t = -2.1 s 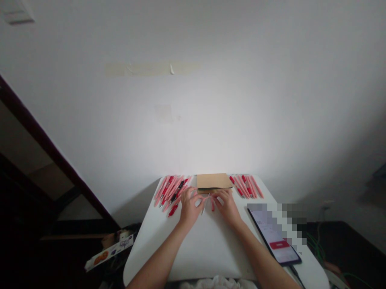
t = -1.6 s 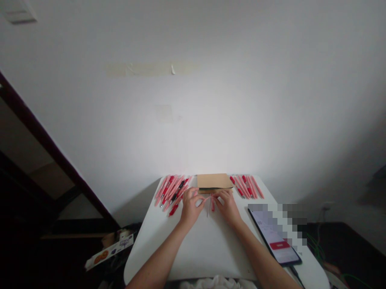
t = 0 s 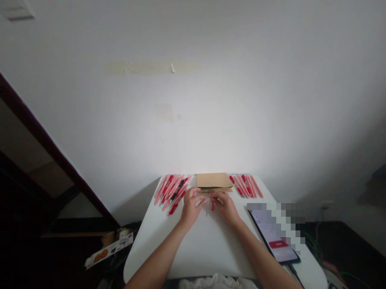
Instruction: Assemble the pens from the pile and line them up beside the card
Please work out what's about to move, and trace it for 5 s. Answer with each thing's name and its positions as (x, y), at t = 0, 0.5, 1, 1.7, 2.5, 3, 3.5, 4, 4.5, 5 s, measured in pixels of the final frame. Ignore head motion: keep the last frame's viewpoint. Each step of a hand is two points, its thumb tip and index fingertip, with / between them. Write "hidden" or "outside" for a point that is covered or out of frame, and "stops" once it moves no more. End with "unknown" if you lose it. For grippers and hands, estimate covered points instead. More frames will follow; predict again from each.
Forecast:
pink pen barrel: (212, 204) (212, 204) (212, 204) (213, 202) (216, 194) (215, 196) (213, 198) (213, 198) (217, 194) (219, 194)
right hand: (213, 198)/(210, 198) (213, 198)/(210, 197) (212, 198)/(210, 197) (215, 202)/(210, 202) (218, 194)/(214, 192) (215, 196)/(212, 194) (213, 198)/(210, 196) (213, 198)/(211, 196) (217, 193)/(216, 194) (218, 192)/(218, 189)

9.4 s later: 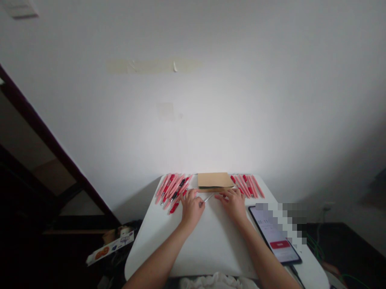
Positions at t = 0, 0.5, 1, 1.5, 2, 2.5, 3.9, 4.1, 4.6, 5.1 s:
thin white pen refill: (206, 200) (207, 196) (209, 199) (209, 192) (209, 192) (210, 192) (209, 195) (209, 194) (210, 197) (208, 193)
left hand: (203, 203)/(203, 205) (202, 197)/(203, 197) (203, 198)/(204, 199) (195, 199)/(197, 195) (195, 198)/(197, 197) (197, 200)/(199, 198) (197, 195)/(198, 195) (197, 195)/(199, 195) (199, 196)/(201, 198) (197, 196)/(197, 192)

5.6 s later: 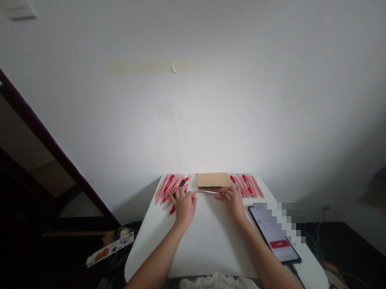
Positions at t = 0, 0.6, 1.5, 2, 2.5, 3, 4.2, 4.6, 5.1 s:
pink pen grip section: (194, 196) (195, 194) (197, 194) (199, 194) (202, 198) (203, 201) (201, 194) stops
left hand: (194, 198)/(192, 196) (194, 196)/(193, 195) (194, 195)/(195, 194) (195, 196)/(197, 195) (201, 197)/(201, 197) (203, 199)/(203, 200) (198, 195)/(199, 194) stops

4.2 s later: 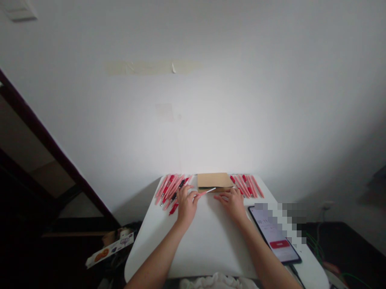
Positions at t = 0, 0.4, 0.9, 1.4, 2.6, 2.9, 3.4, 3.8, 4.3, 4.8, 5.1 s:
pink pen barrel: (220, 198) (220, 198) (222, 192) (223, 190) (213, 197) stops

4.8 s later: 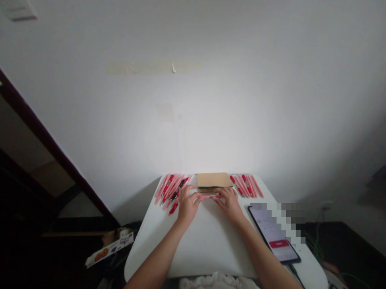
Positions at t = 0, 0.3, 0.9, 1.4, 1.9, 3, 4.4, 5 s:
pink pen barrel: (213, 197) (212, 197) (213, 198) (213, 198) (213, 197) (213, 198) (215, 196) (224, 191)
pink pen grip section: (202, 197) (201, 197) (202, 198) (202, 197) (202, 197) (203, 198) (204, 197) (215, 200)
right hand: (214, 197)/(214, 195) (214, 197)/(215, 197) (214, 196)/(216, 198) (214, 196)/(216, 198) (215, 198)/(215, 197) (217, 194)/(216, 199) (215, 196)/(219, 196) (229, 186)/(225, 187)

